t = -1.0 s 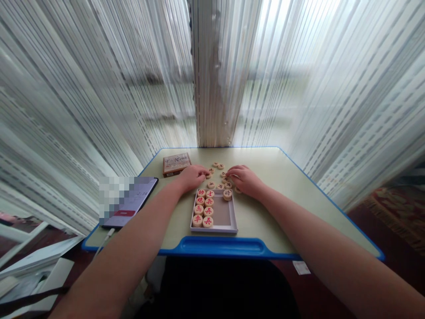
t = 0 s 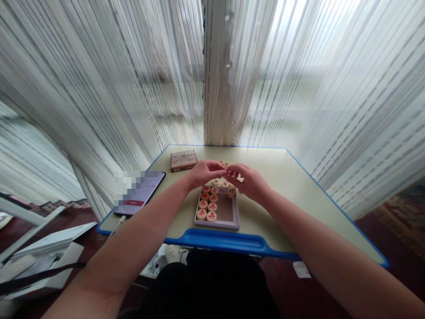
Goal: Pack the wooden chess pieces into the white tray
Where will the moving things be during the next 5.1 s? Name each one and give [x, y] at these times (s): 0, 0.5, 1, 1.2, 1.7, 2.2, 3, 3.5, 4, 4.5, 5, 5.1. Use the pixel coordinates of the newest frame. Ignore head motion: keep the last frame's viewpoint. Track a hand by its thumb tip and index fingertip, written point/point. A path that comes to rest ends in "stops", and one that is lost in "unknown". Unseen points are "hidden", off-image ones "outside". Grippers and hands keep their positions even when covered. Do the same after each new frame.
round wooden chess piece with black character: [225, 172] [226, 174] [225, 175] [225, 174] [229, 193] [228, 204] [230, 202] stops
left hand: [228, 172]/[227, 170] [225, 175]/[225, 169] [224, 176]/[225, 170] [224, 176]/[225, 170] [222, 174]/[221, 176] [224, 174]/[220, 178] [222, 177]/[216, 183] [219, 173]/[214, 178] [219, 172]/[212, 178] [218, 171]/[211, 179] [220, 173]/[211, 181] [220, 174]/[213, 182]
right hand: [226, 177]/[224, 172] [227, 177]/[229, 175] [228, 177]/[225, 176] [228, 177]/[225, 175] [234, 195]/[231, 193] [230, 207]/[228, 206] [234, 206]/[230, 204] [233, 206]/[231, 199] [233, 204]/[234, 204] [250, 175]/[250, 175] [243, 180]/[243, 177] [242, 179]/[241, 178]

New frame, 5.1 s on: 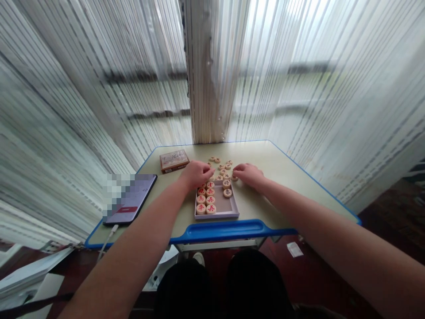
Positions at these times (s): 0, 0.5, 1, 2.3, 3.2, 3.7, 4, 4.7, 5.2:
round wooden chess piece with black character: hidden hidden hidden [228, 170] [227, 165] [227, 170] [246, 191] [242, 199] [243, 200]
left hand: [213, 168]/[206, 178] [213, 167]/[206, 176] [211, 162]/[208, 170] [206, 160]/[207, 163] [206, 164]/[203, 168] [216, 173]/[214, 176] [214, 174]/[212, 177] [214, 176]/[209, 182] [212, 177]/[205, 182]
right hand: [233, 172]/[233, 171] [233, 165]/[231, 168] [237, 165]/[230, 164] [230, 169]/[225, 170] [227, 167]/[224, 162] [227, 167]/[228, 166] [250, 191]/[245, 193] [241, 197]/[232, 199] [241, 198]/[232, 198]

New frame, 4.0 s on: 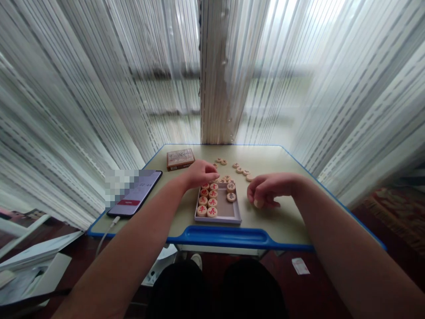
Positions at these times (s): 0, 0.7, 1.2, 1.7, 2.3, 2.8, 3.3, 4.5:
round wooden chess piece with black character: [252, 198] [247, 207] [247, 207] [234, 193] [226, 195] stops
left hand: [220, 177]/[217, 179] [220, 179]/[214, 184] [218, 180]/[210, 184] [218, 180]/[209, 184] [219, 181]/[209, 185] [219, 181]/[209, 185] [211, 165]/[211, 166] [217, 167]/[217, 175]
right hand: [257, 199]/[251, 201] [246, 204]/[237, 205] [247, 205]/[237, 204] [233, 199]/[229, 193] [227, 199]/[224, 195] [225, 198]/[225, 196] [231, 181]/[234, 185] [247, 164]/[245, 167]

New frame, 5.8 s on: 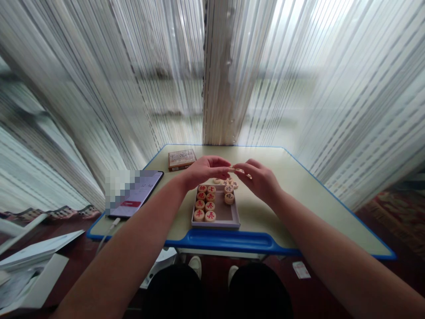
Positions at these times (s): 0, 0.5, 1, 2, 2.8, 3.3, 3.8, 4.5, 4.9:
round wooden chess piece with black character: [232, 169] [230, 172] [233, 187] [229, 211] stops
left hand: [230, 170]/[230, 165] [229, 176]/[229, 163] [225, 163]/[225, 155] [221, 160]/[220, 157] [221, 160]/[223, 159] [217, 162]/[217, 163] [206, 175]/[210, 172] stops
right hand: [237, 172]/[233, 168] [232, 178]/[232, 170] [232, 190]/[232, 186] [231, 213]/[230, 213] [234, 211]/[230, 213] [261, 163]/[257, 162] [249, 173]/[248, 172] [245, 168]/[248, 169] [247, 171]/[243, 169]

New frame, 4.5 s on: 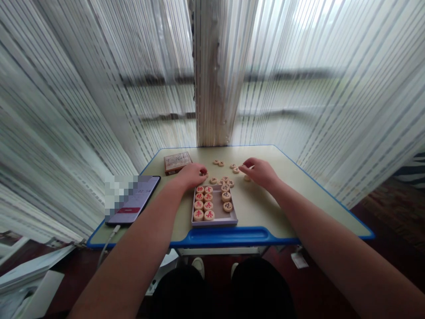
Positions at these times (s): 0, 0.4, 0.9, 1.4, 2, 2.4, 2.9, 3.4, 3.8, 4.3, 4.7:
round wooden chess piece with black character: [244, 170] [243, 169] [253, 160] [253, 163] [238, 168] [234, 172] [227, 201] [227, 204] stops
right hand: [239, 167]/[242, 167] [242, 169]/[237, 168] [258, 171]/[251, 167] [254, 167]/[251, 161] [236, 170]/[238, 167] [234, 176]/[230, 169] [228, 204]/[232, 197] [231, 207]/[222, 203] [231, 208]/[224, 204] [239, 171]/[233, 166] [236, 174]/[234, 172]

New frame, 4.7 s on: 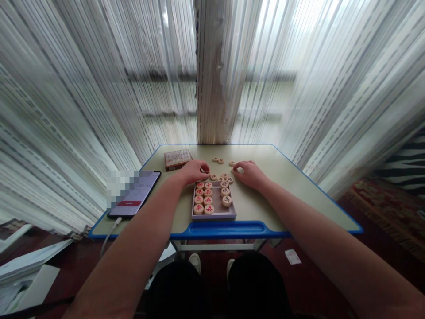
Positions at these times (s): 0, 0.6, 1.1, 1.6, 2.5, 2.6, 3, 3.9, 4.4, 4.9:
round wooden chess piece with black character: [234, 171] [236, 168] [234, 169] [227, 206] [228, 209] stops
left hand: [209, 176]/[209, 172] [211, 171]/[208, 169] [211, 172]/[205, 171] [209, 176]/[208, 167] [209, 176]/[207, 166] [209, 176]/[208, 166] [209, 176]/[208, 166] [210, 176]/[210, 167] [217, 178]/[219, 175] [220, 173]/[220, 172]
right hand: [235, 171]/[233, 170] [235, 170]/[235, 167] [232, 173]/[232, 169] [229, 211]/[227, 204] [233, 208]/[229, 210] [233, 208]/[229, 211] [231, 210]/[226, 214] [233, 173]/[225, 174] [230, 178]/[223, 174] [232, 175]/[225, 170]

